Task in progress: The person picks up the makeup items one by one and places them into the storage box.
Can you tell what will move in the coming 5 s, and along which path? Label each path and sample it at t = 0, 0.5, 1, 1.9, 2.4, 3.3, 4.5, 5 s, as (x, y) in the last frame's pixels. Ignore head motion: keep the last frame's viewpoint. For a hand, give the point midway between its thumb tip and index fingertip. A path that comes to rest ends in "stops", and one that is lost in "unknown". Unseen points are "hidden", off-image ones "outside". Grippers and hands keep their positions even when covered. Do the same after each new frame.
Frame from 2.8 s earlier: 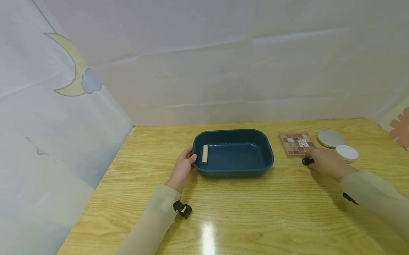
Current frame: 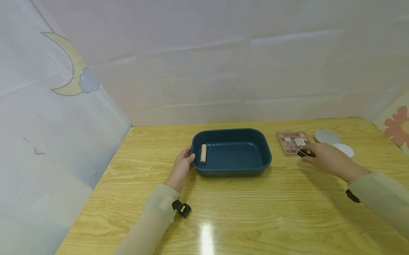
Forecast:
black lipstick tube: (305, 155) (302, 156) (298, 156) (290, 154) (287, 153) (278, 152) (273, 148) (269, 146)
right hand: (307, 155) (301, 154) (295, 154) (287, 152) (283, 148) (273, 147) (268, 141) (264, 138)

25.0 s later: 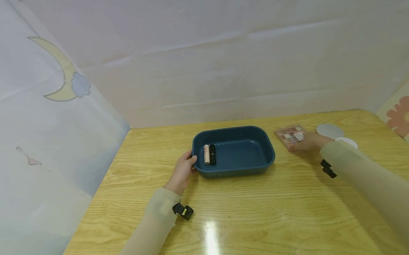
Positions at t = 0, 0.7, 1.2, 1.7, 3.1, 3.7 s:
right hand: (300, 146) (307, 142) (310, 141) (311, 138) (312, 130) (310, 128)

